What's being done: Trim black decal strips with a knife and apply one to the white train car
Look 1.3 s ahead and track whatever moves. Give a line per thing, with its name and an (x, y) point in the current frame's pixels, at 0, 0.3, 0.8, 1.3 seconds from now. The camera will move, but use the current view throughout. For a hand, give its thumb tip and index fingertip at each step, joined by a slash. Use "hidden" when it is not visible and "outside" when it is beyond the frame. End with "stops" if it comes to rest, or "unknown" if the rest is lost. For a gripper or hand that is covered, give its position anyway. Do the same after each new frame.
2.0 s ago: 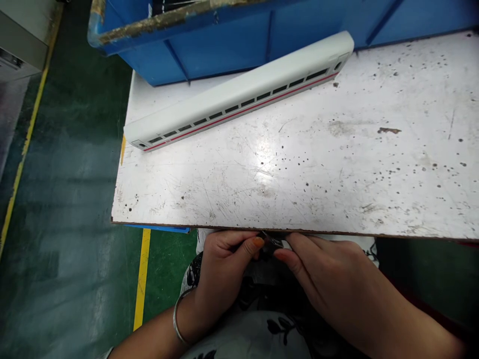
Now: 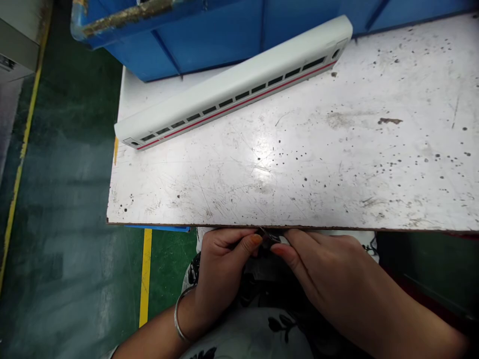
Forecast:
craft knife: (281, 239) (281, 239) (280, 238) (318, 232)
black decal strip: (264, 242) (264, 242) (264, 241) (231, 267)
left hand: (261, 234)/(257, 261) (261, 233)/(257, 260) (262, 233)/(257, 261) (243, 236)/(256, 261)
right hand: (277, 245)/(292, 265) (275, 247)/(291, 265) (274, 247)/(288, 262) (312, 246)/(310, 240)

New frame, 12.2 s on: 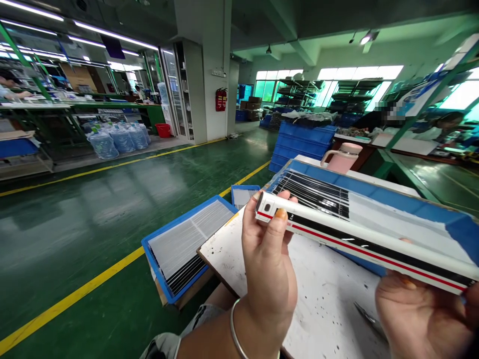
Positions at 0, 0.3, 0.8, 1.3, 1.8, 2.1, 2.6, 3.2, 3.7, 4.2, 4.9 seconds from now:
white train car with red stripe: (358, 242) (357, 242) (341, 237) (390, 270) (343, 247) (326, 240) (320, 238) (281, 226) (290, 250) (280, 252) (275, 250)
black decal strip: (358, 242) (357, 243) (341, 241) (389, 273) (343, 248) (326, 241) (320, 239) (281, 227) (290, 256) (278, 258) (275, 256)
left hand: (277, 209)/(264, 193) (276, 209)/(265, 193) (266, 210)/(260, 196) (313, 238)/(301, 220) (274, 216)/(271, 209) (255, 216)/(259, 205) (252, 211)/(255, 205) (225, 214)/(222, 207) (250, 247)/(244, 230) (242, 254)/(246, 237) (216, 248)/(217, 234)
right hand: (466, 278)/outside (464, 282)/outside (452, 270)/(441, 259) (382, 267)/(370, 257) (445, 270)/(404, 255) (447, 269)/(405, 250) (436, 269)/(394, 247) (359, 253)/(365, 241) (346, 261)/(348, 262) (310, 271)/(309, 261) (328, 270)/(318, 270)

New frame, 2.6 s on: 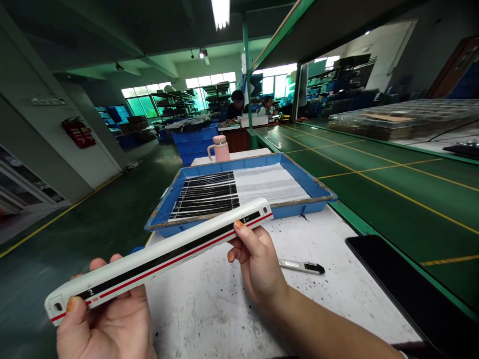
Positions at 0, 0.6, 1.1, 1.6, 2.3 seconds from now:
white train car with red stripe: (169, 256) (147, 266) (183, 271) (182, 278) (169, 285)
black decal strip: (169, 257) (148, 267) (185, 278) (182, 286) (171, 292)
left hand: (85, 288)/(79, 282) (60, 318)/(50, 312) (134, 314)/(124, 298) (141, 322)/(139, 299) outside/(73, 348)
right hand: (234, 222)/(224, 218) (214, 236)/(221, 220) (223, 242)/(232, 237) (211, 271)/(213, 258) (208, 266)/(204, 272)

